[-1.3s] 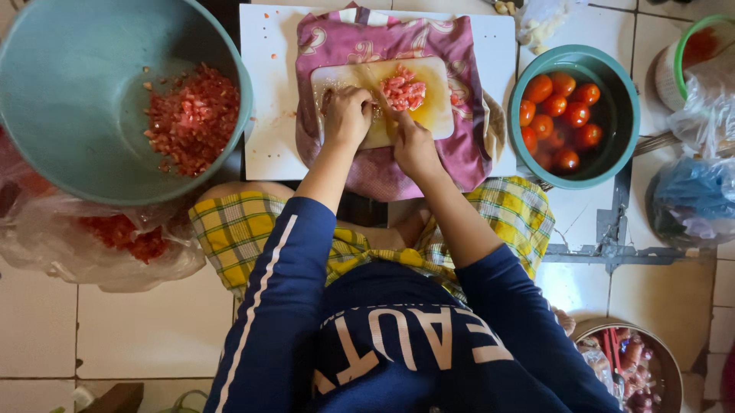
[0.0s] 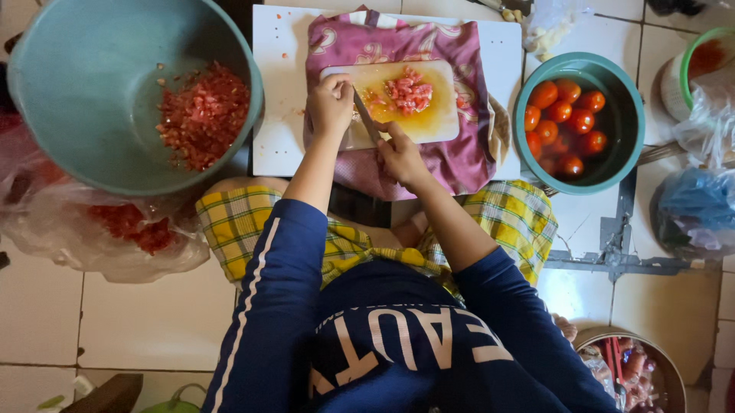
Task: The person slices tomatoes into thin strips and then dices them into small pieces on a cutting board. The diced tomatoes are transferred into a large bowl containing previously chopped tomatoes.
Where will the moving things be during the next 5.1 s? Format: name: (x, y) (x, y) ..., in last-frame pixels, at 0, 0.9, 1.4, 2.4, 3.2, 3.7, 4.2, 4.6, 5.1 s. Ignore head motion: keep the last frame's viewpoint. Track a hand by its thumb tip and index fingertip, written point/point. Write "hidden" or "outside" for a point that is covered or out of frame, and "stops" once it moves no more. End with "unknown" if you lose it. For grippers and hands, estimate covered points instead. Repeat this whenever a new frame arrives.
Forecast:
small kitchen knife: (366, 118) (293, 75) (439, 93) (384, 71) (210, 93) (318, 60) (408, 98) (411, 95) (385, 99)
larger handful of diced tomato: (409, 92) (409, 92) (408, 91) (380, 81) (188, 103) hidden hidden hidden hidden
smaller handful of diced tomato: hidden hidden hidden hidden (394, 101) (394, 101) (399, 102) (397, 105) (381, 91)
left hand: (345, 84)/(352, 80) (274, 85)/(272, 71) (397, 118)/(393, 79) (350, 64)/(372, 44) (152, 96)/(159, 78) (295, 57)/(297, 48) (386, 120)/(390, 68) (390, 75)/(380, 57) (354, 75)/(367, 58)
right hand: (379, 140)/(375, 128) (311, 113)/(311, 95) (446, 112)/(444, 104) (395, 113)/(393, 101) (234, 128)/(231, 115) (331, 97)/(330, 81) (419, 127)/(418, 113) (418, 127)/(420, 117) (390, 126)/(386, 119)

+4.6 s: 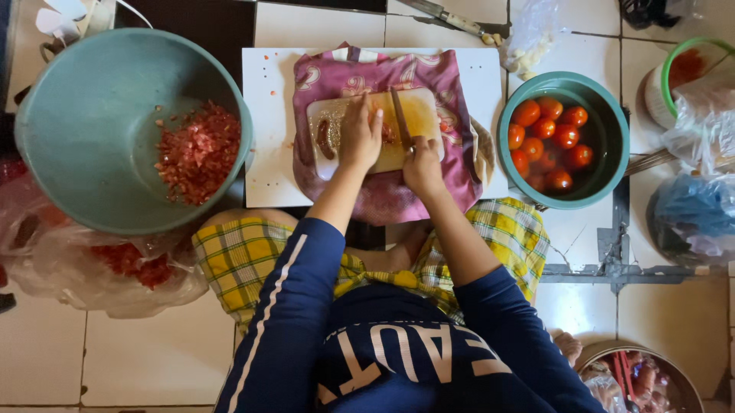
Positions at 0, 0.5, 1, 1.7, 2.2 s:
small kitchen knife: (402, 123) (377, 128) (306, 120) (225, 128) (377, 100)
smaller handful of diced tomato: (388, 134) (372, 123) (297, 115) hidden hidden
left hand: (380, 108)/(369, 91) (345, 110)/(357, 92) (266, 107)/(278, 82) (156, 146)/(168, 118) (352, 84)/(366, 102)
right hand: (411, 153)/(412, 142) (383, 153)/(379, 147) (321, 147)/(315, 143) (252, 154)/(247, 143) (377, 141)/(383, 137)

